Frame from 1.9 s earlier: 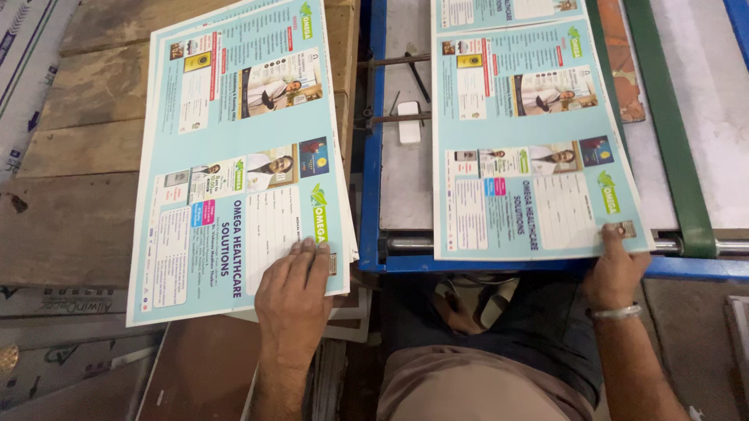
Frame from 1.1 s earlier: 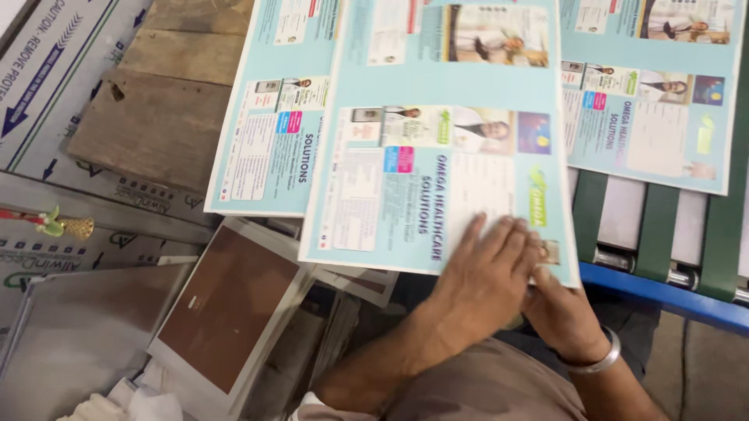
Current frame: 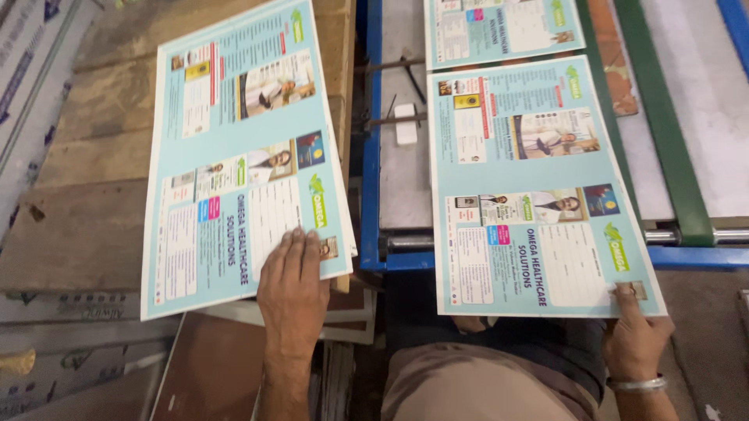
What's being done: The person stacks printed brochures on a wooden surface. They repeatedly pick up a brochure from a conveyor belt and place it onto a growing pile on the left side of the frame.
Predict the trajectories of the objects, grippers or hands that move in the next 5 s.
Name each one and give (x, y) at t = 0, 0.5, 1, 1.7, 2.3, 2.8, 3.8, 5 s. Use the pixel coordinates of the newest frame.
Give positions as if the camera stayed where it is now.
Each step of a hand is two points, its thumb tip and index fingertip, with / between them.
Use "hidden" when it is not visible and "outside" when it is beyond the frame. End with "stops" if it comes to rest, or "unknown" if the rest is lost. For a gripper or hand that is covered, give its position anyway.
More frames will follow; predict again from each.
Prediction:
light blue printed brochure sheet: (532, 178) (544, 122) (556, 53) (556, 53) (556, 53) (556, 53) hidden hidden
light blue printed brochure sheet: (243, 150) (243, 150) (246, 149) (408, 148) (541, 166) (535, 116) (534, 30) (534, 30)
light blue printed brochure sheet: hidden hidden hidden (240, 135) (240, 135) (240, 135) (392, 126) (535, 122)
left hand: (317, 262)/(311, 235) (318, 261)/(317, 241) (313, 270)/(312, 239) (444, 302)/(415, 247) (327, 259)/(317, 234) (326, 271)/(319, 242) (451, 299)/(432, 246) (318, 265)/(317, 244)
right hand: (622, 286)/(619, 283) (605, 207)/(606, 196) (564, 240)/(548, 230) (520, 242)/(517, 224) (623, 276)/(629, 265) (612, 200)/(620, 193) (508, 234)/(503, 217) (605, 214)/(614, 204)

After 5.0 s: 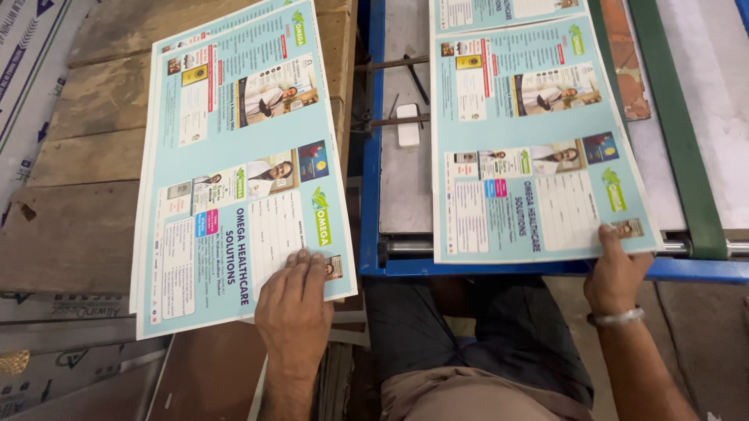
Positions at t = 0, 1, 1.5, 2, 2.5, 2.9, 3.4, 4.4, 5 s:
light blue printed brochure sheet: (532, 138) (502, 38) (502, 38) (502, 38) (502, 38) hidden hidden hidden hidden
light blue printed brochure sheet: (240, 161) (365, 155) (545, 144) (532, 158) (499, 107) (499, 107) (499, 107) (499, 107) hidden
light blue printed brochure sheet: hidden (236, 144) (236, 144) (236, 144) (230, 146) (263, 157) (477, 134) (527, 152) (481, 19)
left hand: (316, 277)/(315, 256) (450, 315)/(421, 256) (331, 267)/(316, 236) (326, 268)/(315, 242) (322, 284)/(315, 246) (356, 267)/(357, 237) (356, 273)/(324, 231) (338, 265)/(331, 245) (254, 267)/(257, 234)
right hand: (603, 227)/(613, 217) (500, 248)/(489, 240) (643, 244)/(647, 235) (627, 271)/(625, 264) (595, 228)/(580, 221) (510, 265)/(488, 245) (585, 226)/(597, 206) (602, 253)/(605, 244) (573, 250)/(558, 241)

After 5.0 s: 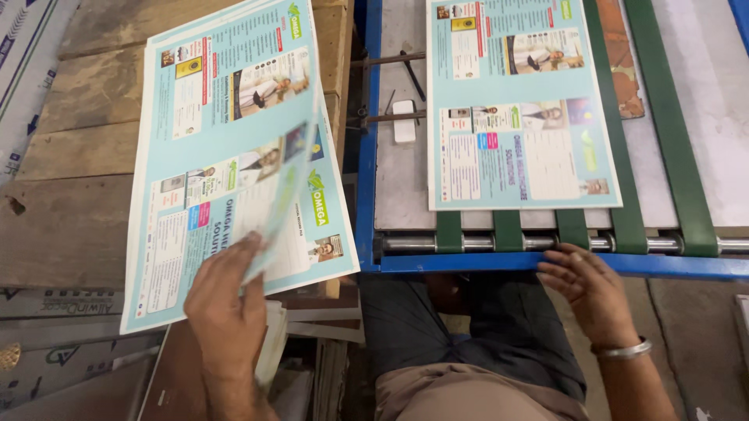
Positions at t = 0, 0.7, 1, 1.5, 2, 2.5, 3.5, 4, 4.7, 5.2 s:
light blue printed brochure sheet: (228, 158) (488, 126) (541, 150) (530, 179) (526, 123) (499, 22) (499, 22) (499, 22) hidden hidden
light blue printed brochure sheet: (322, 199) (322, 199) (322, 199) (242, 157) (243, 163) (247, 166) (529, 177) (532, 150) (490, 6) (490, 6)
light blue printed brochure sheet: hidden hidden hidden hidden hidden (235, 152) (235, 152) (235, 152) (233, 162) (424, 142)
left hand: (257, 271)/(260, 238) (359, 276)/(340, 238) (326, 259)/(323, 236) (320, 262)/(320, 241) (332, 280)/(327, 261) (323, 277)/(332, 247) (323, 271)/(324, 243) (322, 272)/(319, 254) (284, 276)/(293, 243) (400, 289)/(379, 247)
right hand: (575, 253)/(560, 244) (595, 228)/(600, 219) (634, 249)/(640, 236) (621, 291)/(624, 293) (599, 220)/(591, 213) (523, 261)/(503, 243) (635, 290)/(635, 279) (625, 248)/(624, 241) (546, 256)/(529, 242) (554, 237)/(548, 233)

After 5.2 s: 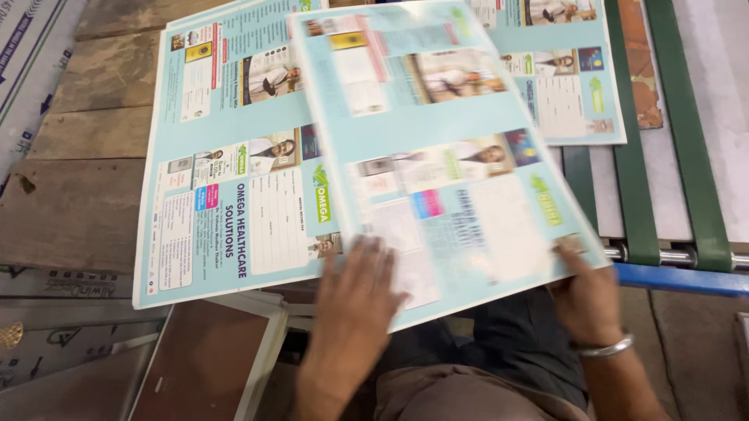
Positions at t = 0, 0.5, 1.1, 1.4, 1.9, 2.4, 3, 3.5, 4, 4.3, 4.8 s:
light blue printed brochure sheet: (439, 146) (556, 178) (550, 157) (542, 126) outside stops
light blue printed brochure sheet: (240, 140) (240, 140) (240, 140) (240, 140) (281, 142) (476, 137) (538, 183) (548, 137) outside stops
light blue printed brochure sheet: hidden hidden hidden hidden (236, 135) (236, 135) (236, 135) (244, 150) (236, 155) (244, 154) (485, 133)
left hand: (409, 294)/(390, 251) (334, 260)/(334, 239) (339, 271)/(337, 245) (341, 284)/(338, 246) (377, 267)/(384, 235) (343, 283)/(317, 245) (334, 258)/(328, 233) (337, 269)/(327, 243) (330, 279)/(325, 246) (322, 243)/(328, 237) (369, 268)/(337, 226)
right hand: (563, 248)/(558, 244) (645, 291)/(646, 284) (628, 255)/(620, 260) (607, 232)/(595, 224) (514, 270)/(489, 247) (593, 241)/(592, 228) (634, 304)/(631, 295) (616, 241)/(616, 234) (582, 231)/(571, 225) (504, 253)/(485, 237) (579, 219)/(586, 216)

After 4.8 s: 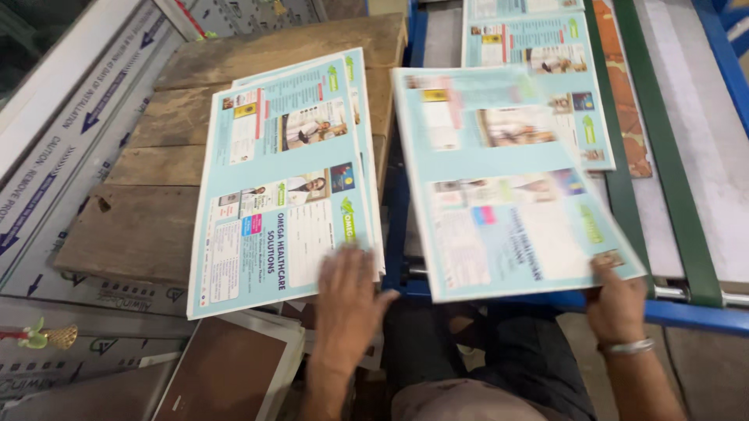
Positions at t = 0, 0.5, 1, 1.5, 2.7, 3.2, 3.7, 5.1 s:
light blue printed brochure sheet: (506, 173) (554, 213) (551, 178) (535, 44) (535, 44) (535, 44) (535, 44) hidden
light blue printed brochure sheet: (283, 178) (283, 178) (291, 183) (282, 184) (557, 205) (552, 181) (522, 37) (522, 37)
light blue printed brochure sheet: hidden hidden hidden hidden (290, 175) (292, 181) (292, 179) (547, 220)
left hand: (394, 292)/(366, 251) (363, 279)/(359, 252) (361, 283)/(358, 259) (329, 285)/(335, 257) (364, 276)/(357, 250) (363, 270)/(355, 250) (351, 278)/(353, 249) (353, 259)/(352, 244)
right hand: (596, 258)/(602, 255) (627, 328)/(630, 319) (610, 270)/(613, 270) (573, 277)/(562, 269) (650, 319)/(657, 308) (627, 282)/(630, 275) (577, 275)/(565, 267) (629, 336)/(633, 326)

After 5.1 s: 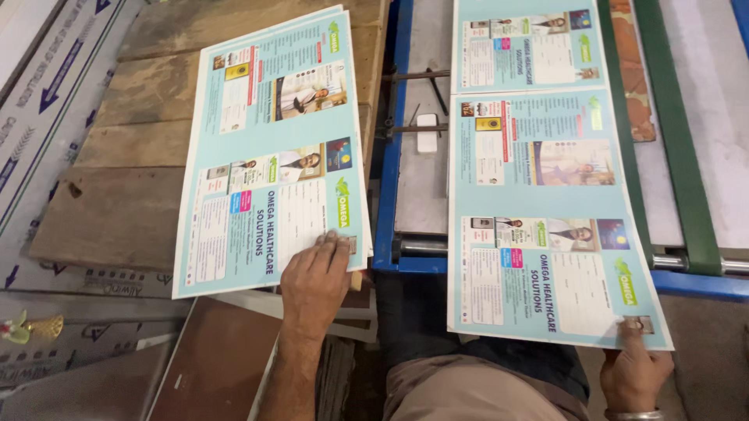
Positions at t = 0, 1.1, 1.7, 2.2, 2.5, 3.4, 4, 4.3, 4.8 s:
light blue printed brochure sheet: (548, 208) (533, 4) (533, 4) (533, 4) (533, 4) (533, 4) hidden hidden hidden
light blue printed brochure sheet: (275, 150) (335, 162) (558, 154) (547, 210) (549, 189) (519, 21) stops
light blue printed brochure sheet: hidden (274, 147) (274, 147) (274, 147) (274, 147) (314, 146) (561, 142) (565, 185) (548, 185)
left hand: (343, 254)/(342, 239) (402, 267)/(396, 233) (355, 259)/(344, 223) (348, 258)/(345, 234) (348, 257)/(345, 236) (369, 264)/(382, 236) (361, 258)/(344, 220) (348, 254)/(345, 224) (353, 258)/(347, 232)
right hand: (628, 319)/(632, 309) (504, 278)/(486, 259) (634, 248)/(642, 234) (616, 328)/(619, 316) (610, 297)/(613, 291) (523, 268)/(504, 252) (624, 246)/(634, 233) (631, 296)/(642, 282) (614, 290)/(617, 281)

